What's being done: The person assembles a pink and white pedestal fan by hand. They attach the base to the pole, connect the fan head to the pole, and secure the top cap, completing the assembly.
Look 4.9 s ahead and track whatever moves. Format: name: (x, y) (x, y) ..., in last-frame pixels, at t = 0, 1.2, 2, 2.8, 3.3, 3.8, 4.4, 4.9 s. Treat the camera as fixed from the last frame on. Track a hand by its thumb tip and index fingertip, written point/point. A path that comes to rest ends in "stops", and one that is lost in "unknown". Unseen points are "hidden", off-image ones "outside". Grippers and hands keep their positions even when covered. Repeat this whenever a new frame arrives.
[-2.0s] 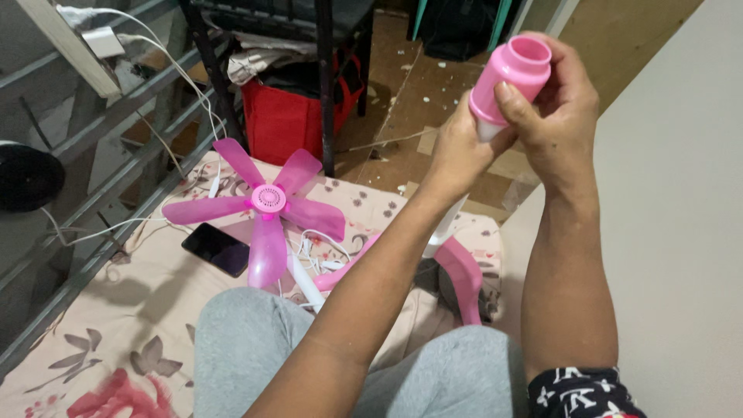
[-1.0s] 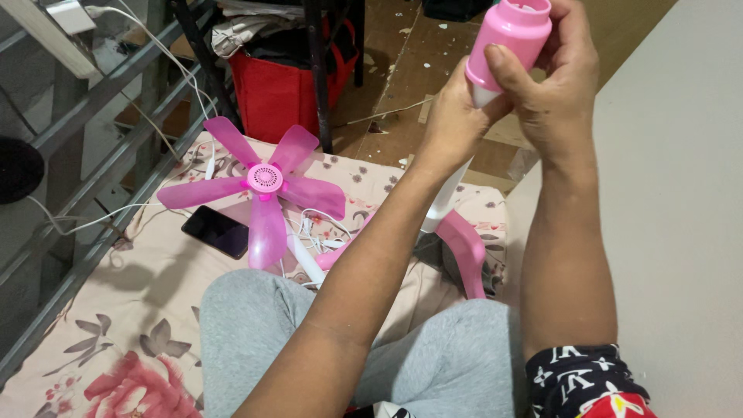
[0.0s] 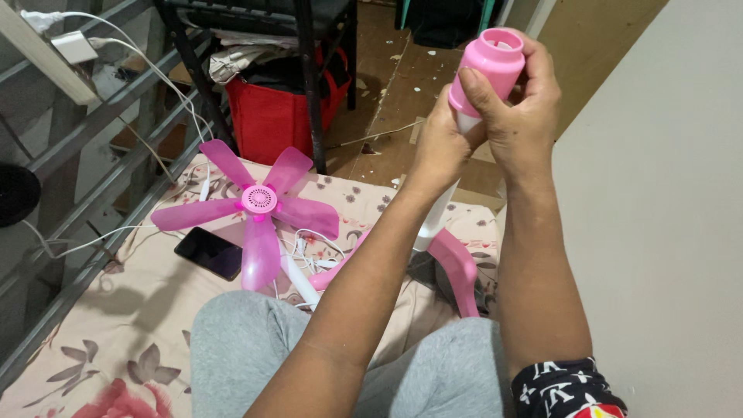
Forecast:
left hand: (499, 120)/(475, 86) (502, 115)/(464, 69) (503, 115)/(463, 66) (502, 121)/(463, 72) (497, 115)/(465, 74) (495, 125)/(461, 68) (502, 128)/(464, 71) (487, 110)/(460, 72)
right hand: (465, 76)/(500, 37) (485, 70)/(507, 34) (484, 62)/(511, 34) (495, 61)/(530, 9) (456, 76)/(511, 28) (460, 76)/(514, 32) (470, 67)/(512, 25) (446, 63)/(508, 32)

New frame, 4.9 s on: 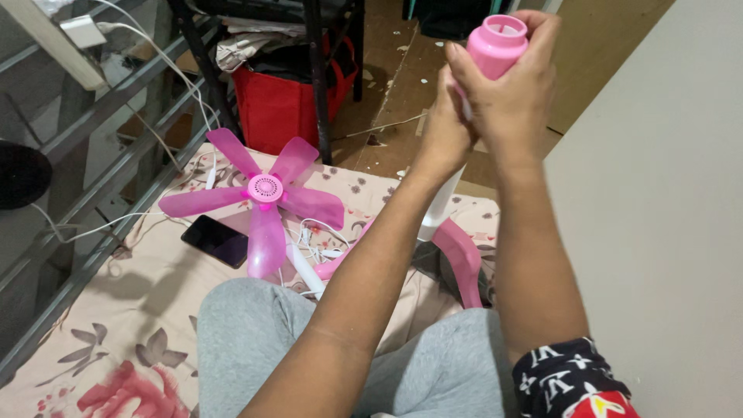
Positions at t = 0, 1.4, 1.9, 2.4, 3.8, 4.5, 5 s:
pink screw cap: (495, 51) (499, 61) (507, 43) (511, 40) (519, 31) (522, 39) (563, 33)
white fan pole with pink base: (440, 207) (444, 208) (446, 186) (452, 177) (459, 161) (458, 165) (471, 160)
pink fan head with white stem and cord: (265, 189) (265, 189) (265, 189) (265, 189) (235, 198) (289, 167) (297, 125)
left hand: (492, 98)/(466, 60) (507, 115)/(462, 48) (481, 132)/(466, 82) (357, 221)/(350, 205) (340, 245)/(299, 256) (351, 249)/(321, 224) (358, 230)/(337, 203)
right hand: (452, 48)/(515, 18) (464, 53)/(509, 32) (472, 68)/(537, 22) (457, 118)/(479, 99) (436, 176)/(460, 171) (436, 176)/(462, 171) (448, 171)/(479, 153)

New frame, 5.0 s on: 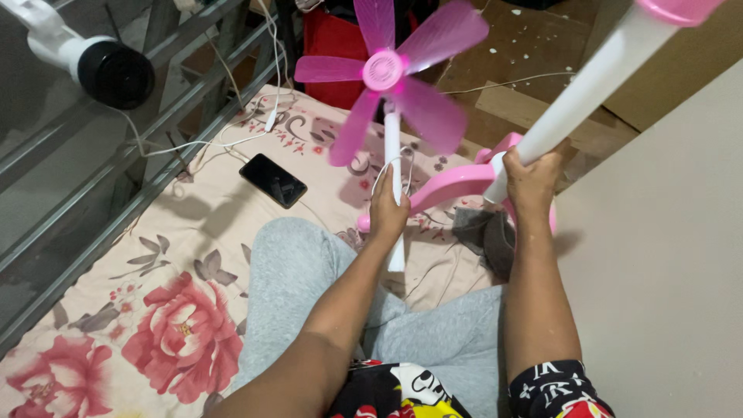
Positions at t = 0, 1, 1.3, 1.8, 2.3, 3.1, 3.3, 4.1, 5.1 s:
pink screw cap: (683, 8) outside (707, 21) (619, 25) outside outside outside hidden outside
white fan pole with pink base: (539, 139) (568, 146) (552, 156) (516, 160) (588, 114) (570, 120) (617, 103) (686, 86) (538, 137)
pink fan head with white stem and cord: (383, 71) (419, 46) (468, 57) outside outside outside outside outside outside
left hand: (403, 196)/(387, 165) (392, 186)/(389, 162) (406, 202)/(405, 177) (465, 126)/(468, 88) (471, 71)/(472, 25) (430, 97)/(427, 71) (417, 96)/(414, 69) (404, 109)/(399, 81) outside
right hand: (511, 148)/(548, 134) (534, 158)/(561, 156) (515, 172)/(531, 168) (485, 176)/(506, 171) (554, 121)/(627, 97) (536, 130)/(588, 102) (566, 112)/(614, 88) (639, 93)/(735, 64) (507, 147)/(533, 133)

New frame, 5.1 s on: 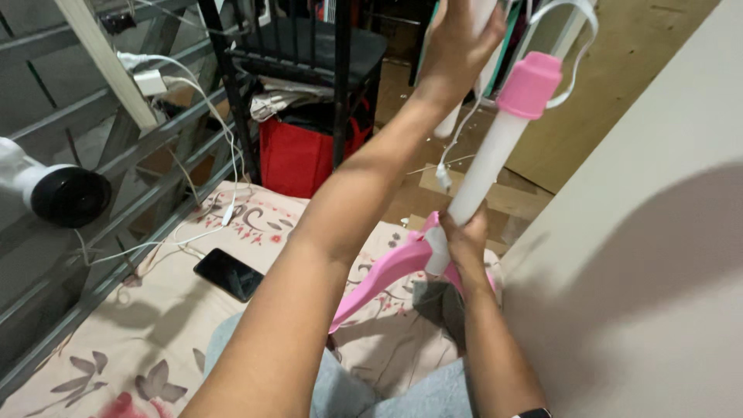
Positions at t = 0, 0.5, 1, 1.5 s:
pink screw cap: (529, 86) (488, 114) (490, 117) (481, 125)
white fan pole with pink base: (467, 202) (453, 209) (456, 207) (446, 218)
pink fan head with white stem and cord: (478, 19) (485, 67) (513, 65) (509, 74)
left hand: (501, 15)/outside outside outside outside
right hand: (442, 212)/(462, 199) (435, 222)/(454, 209) (436, 217)/(449, 211) (462, 150)/(477, 128)

